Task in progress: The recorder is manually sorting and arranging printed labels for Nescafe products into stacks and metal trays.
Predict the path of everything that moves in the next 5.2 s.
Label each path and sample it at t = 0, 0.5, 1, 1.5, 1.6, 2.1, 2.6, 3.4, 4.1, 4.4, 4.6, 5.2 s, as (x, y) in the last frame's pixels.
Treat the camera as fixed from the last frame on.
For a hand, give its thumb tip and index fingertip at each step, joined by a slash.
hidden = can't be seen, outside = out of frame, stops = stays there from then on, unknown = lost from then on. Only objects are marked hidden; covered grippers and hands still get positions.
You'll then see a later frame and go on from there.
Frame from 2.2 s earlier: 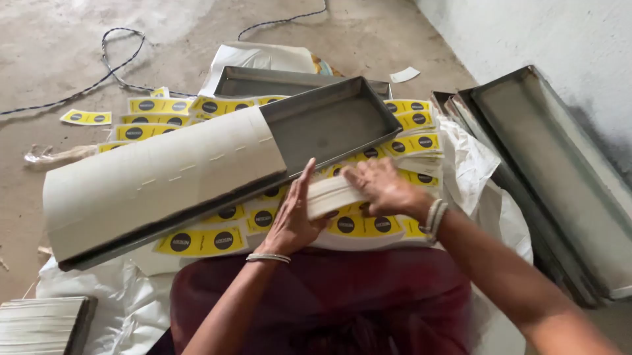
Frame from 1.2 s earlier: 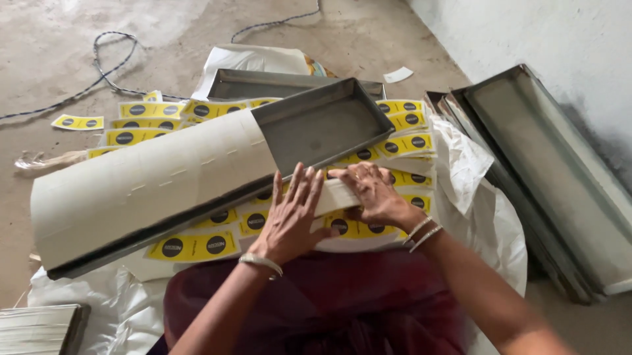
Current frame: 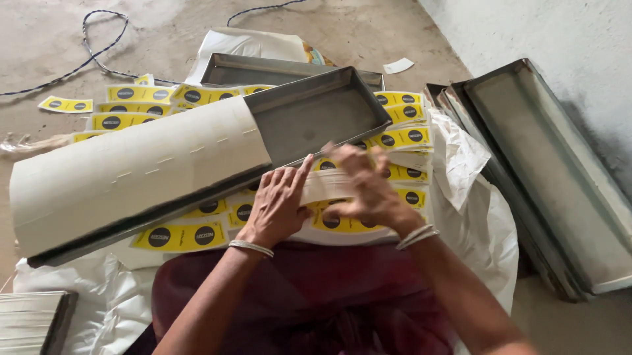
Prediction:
stack of yellow Nescafe labels: (322, 186) (307, 181) (326, 187) (321, 188) (326, 186) (334, 183) (338, 180) (326, 196) (313, 109) (273, 135) (269, 133) (269, 125)
left hand: (310, 212)/(306, 153) (325, 206)/(289, 129) (239, 204)/(239, 160) (227, 217)/(243, 188) (227, 220)/(242, 193) (272, 207)/(256, 170) (324, 212)/(311, 155) (316, 223)/(299, 163) (234, 156)/(209, 124) (220, 151)/(224, 133) (255, 156)/(256, 138) (279, 164)/(280, 134)
right hand: (320, 206)/(331, 139) (308, 211)/(316, 170) (327, 218)/(325, 181) (345, 199)/(326, 167) (348, 188)/(325, 165) (353, 200)/(329, 173) (360, 197)/(349, 157) (361, 211)/(350, 177) (312, 122)/(329, 101) (265, 129)/(289, 128) (288, 140)/(285, 136) (287, 163)/(285, 128)

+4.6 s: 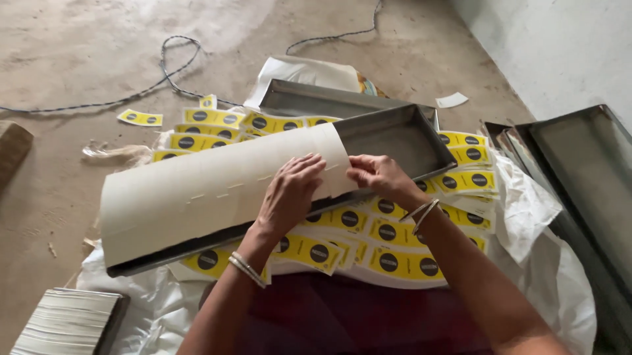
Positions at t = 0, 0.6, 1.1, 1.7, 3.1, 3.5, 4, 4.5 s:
thin stack of yellow Nescafe labels: (464, 182) (464, 182) (464, 182) (464, 182) (471, 171) (471, 172) (499, 243) (444, 301)
left hand: (320, 180)/(323, 162) (341, 189)/(345, 160) (340, 160)/(345, 128) (346, 166)/(354, 139) (450, 188)/(463, 168) (430, 174)/(464, 153) (500, 204)/(501, 178) (431, 284)/(456, 293)
right hand: (352, 166)/(347, 161) (348, 188)/(349, 153) (356, 181)/(349, 161) (470, 202)/(472, 185) (494, 181)/(486, 186) (486, 170)/(484, 168) (524, 241)/(519, 229) (439, 272)/(423, 244)

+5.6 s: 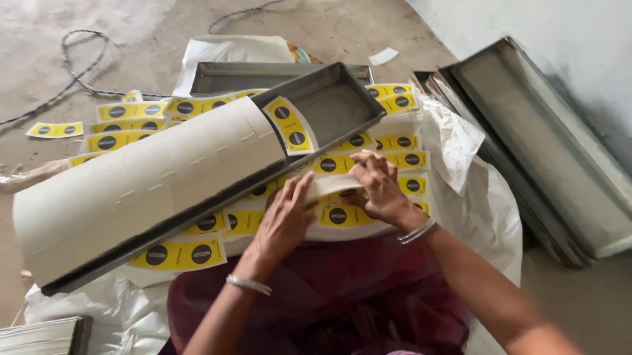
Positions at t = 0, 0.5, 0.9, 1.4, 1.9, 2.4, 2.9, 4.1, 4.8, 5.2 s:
thin stack of yellow Nescafe labels: (331, 185) (330, 189) (352, 167) (353, 175) (359, 173) (356, 167) (321, 123) (299, 119) (297, 120) (304, 124)
small bunch of yellow Nescafe labels: (289, 125) (289, 125) (289, 125) (307, 134) (307, 141) (308, 140) (293, 136) hidden hidden hidden
left hand: (313, 217)/(307, 177) (255, 228)/(251, 197) (270, 225)/(246, 195) (313, 126)/(325, 106) (300, 143)/(337, 135) (297, 140)/(320, 132) (280, 123)/(299, 128) (305, 159)/(305, 126) (286, 126)/(279, 115) (292, 136)/(284, 115)
right hand: (341, 203)/(351, 175) (345, 197)/(337, 181) (337, 178)/(331, 167) (348, 175)/(337, 171) (355, 189)/(341, 176) (359, 178)/(357, 166) (317, 118)/(328, 107) (316, 150)/(313, 124) (317, 147)/(306, 120) (323, 155)/(311, 134)

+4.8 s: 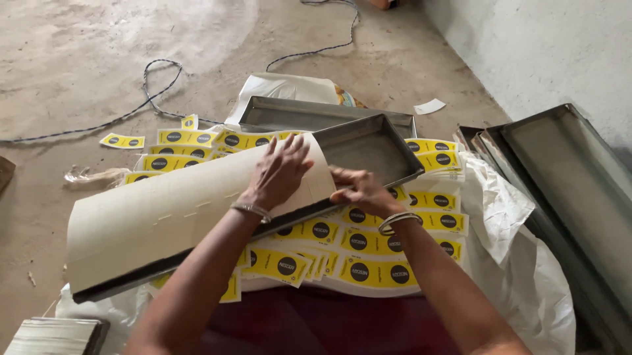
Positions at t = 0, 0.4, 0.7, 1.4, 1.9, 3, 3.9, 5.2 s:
bundle of yellow Nescafe labels: hidden hidden hidden (444, 259) (428, 246) (426, 250) (448, 254) (365, 247)
left hand: (310, 169)/(305, 156) (314, 179)/(310, 157) (331, 209)/(338, 176) (361, 178)/(370, 149) (453, 221)/(457, 222) (451, 236)/(462, 228) (449, 243)/(464, 226) (371, 231)/(382, 240)
right hand: (338, 193)/(331, 164) (343, 202)/(334, 179) (339, 201)/(333, 182) (472, 273)/(472, 263) (441, 247)/(439, 248) (446, 240)/(447, 241) (451, 254)/(455, 253) (445, 256)/(467, 257)

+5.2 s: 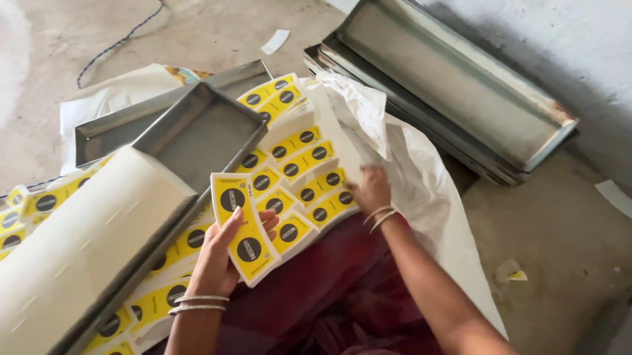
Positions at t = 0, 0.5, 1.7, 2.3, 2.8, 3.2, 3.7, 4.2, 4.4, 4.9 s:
bundle of yellow Nescafe labels: (242, 227) (274, 156) (318, 124) (311, 115) (276, 191) (271, 247) (253, 247) (242, 263) (262, 246) (278, 273)
bundle of yellow Nescafe labels: (322, 186) (315, 165) (318, 156) (335, 175) (341, 192) (304, 228) (279, 225) (339, 215) (323, 249) (297, 273)
left hand: (236, 210)/(259, 209) (290, 158)/(287, 150) (326, 133)/(310, 121) (323, 118)/(307, 118) (269, 175)/(271, 170) (270, 224)/(272, 212) (257, 232)/(238, 231) (230, 247)/(243, 226) (255, 226)/(244, 204) (258, 256)/(255, 228)
right hand: (341, 183)/(358, 173) (331, 147)/(335, 149) (318, 150)/(325, 147) (351, 177)/(353, 175) (366, 165)/(355, 154) (277, 218)/(283, 195) (276, 235)/(286, 217) (334, 231)/(333, 208) (333, 246)/(321, 224) (294, 272)/(282, 248)

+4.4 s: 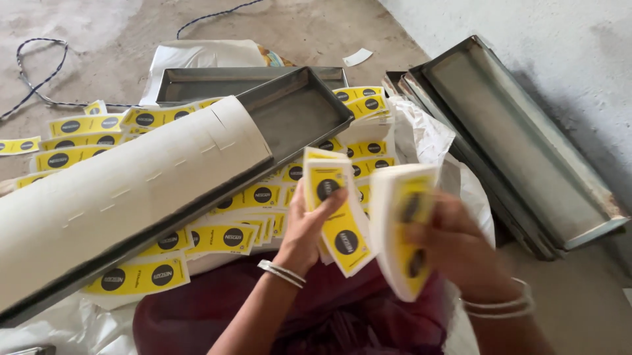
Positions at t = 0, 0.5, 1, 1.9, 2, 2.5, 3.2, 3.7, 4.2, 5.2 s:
bundle of yellow Nescafe labels: (336, 214) (338, 245) (302, 187) (290, 200) (290, 200) (309, 187) (312, 183) (321, 184) (312, 188) (305, 194)
bundle of yellow Nescafe labels: (405, 229) (353, 251) (309, 209) hidden hidden hidden hidden hidden hidden hidden
left hand: (338, 193)/(327, 173) (328, 221)/(324, 200) (305, 228)/(287, 173) (230, 230)/(241, 204) (228, 226)/(247, 198) (208, 228)/(214, 197) (312, 219)/(289, 154) (317, 223)/(296, 155) (312, 218)/(280, 138) (329, 227)/(279, 157)
right hand: (415, 228)/(404, 208) (356, 247)/(342, 226) (326, 216)/(358, 136) (312, 232)/(277, 173) (311, 232)/(278, 171) (305, 193)/(255, 184) (367, 158)/(368, 133) (345, 173)/(346, 132) (314, 229)/(311, 167) (306, 223)/(278, 163)

